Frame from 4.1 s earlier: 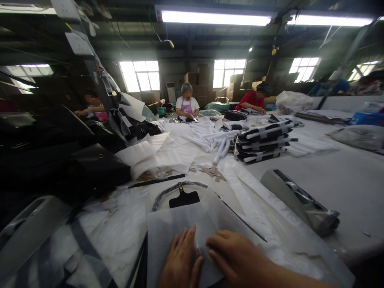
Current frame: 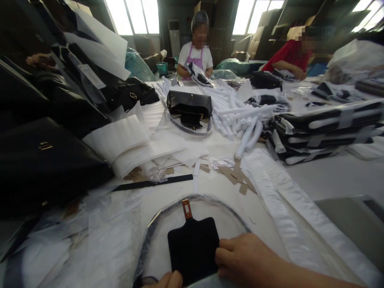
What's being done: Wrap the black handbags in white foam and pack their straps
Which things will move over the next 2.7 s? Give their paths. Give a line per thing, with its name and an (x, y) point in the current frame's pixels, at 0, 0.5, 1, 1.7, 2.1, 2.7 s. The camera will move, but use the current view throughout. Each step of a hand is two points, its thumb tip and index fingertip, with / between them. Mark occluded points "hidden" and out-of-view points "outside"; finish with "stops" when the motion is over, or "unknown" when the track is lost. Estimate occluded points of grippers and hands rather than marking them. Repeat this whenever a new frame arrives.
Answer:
black handbag: (195, 268) (194, 268) outside outside outside outside
thin white foam sheet: (213, 282) (209, 283) outside outside outside outside
right hand: (220, 271)/(224, 266) (215, 262)/(225, 270) outside/(222, 287) (180, 230)/(183, 216) outside outside

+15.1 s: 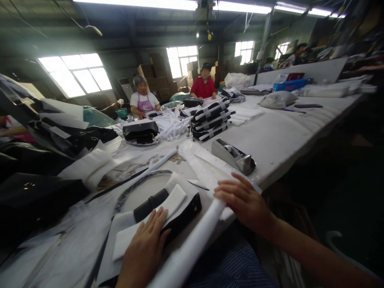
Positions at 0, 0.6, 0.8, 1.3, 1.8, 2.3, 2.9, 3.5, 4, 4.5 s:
thin white foam sheet: (123, 224) (113, 245) (112, 247) (108, 256) (109, 260) (116, 256) (110, 249) (108, 252) (107, 251) (110, 254)
folded white foam pad: (153, 220) (154, 224) (153, 226) (152, 226) (150, 227) (168, 210) (160, 214) (153, 222) (152, 224) (151, 225)
white foam tube: (195, 244) (143, 216) (144, 215) (143, 217) (144, 216) (150, 216) (147, 213) (146, 214) (143, 215) (142, 216)
right hand: (225, 200)/(214, 195) (180, 192)/(176, 192) (198, 187)/(193, 184) (200, 210)/(195, 211) (211, 237)/(210, 241) (197, 265)/(190, 263) (191, 270)/(196, 278) (209, 262)/(209, 257) (240, 270)/(243, 286) (181, 211)/(165, 208)

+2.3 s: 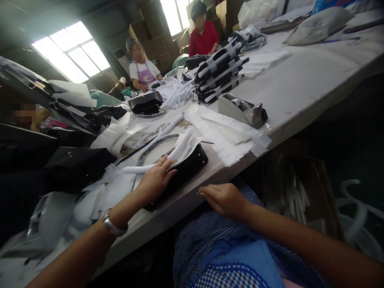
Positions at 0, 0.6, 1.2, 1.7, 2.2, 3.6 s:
black handbag: (177, 174) (175, 168) (175, 171) (173, 171) (168, 172) (168, 169)
thin white foam sheet: (141, 188) (137, 185) (136, 187) (136, 187) (138, 189) (139, 172)
folded white foam pad: (177, 160) (171, 163) (166, 169) (165, 171) (165, 172) (165, 167)
white foam tube: (162, 164) (160, 163) (160, 164) (157, 165) (155, 164) (189, 167)
left hand: (175, 170)/(175, 162) (174, 170)/(176, 162) (175, 171)/(176, 163) (174, 170)/(176, 162) (174, 172)/(177, 163) (181, 182)/(174, 161)
right hand: (204, 194)/(199, 194) (199, 197)/(203, 201) (215, 194)/(215, 192) (240, 197)/(243, 207) (186, 155)/(171, 154) (198, 162)/(190, 163)

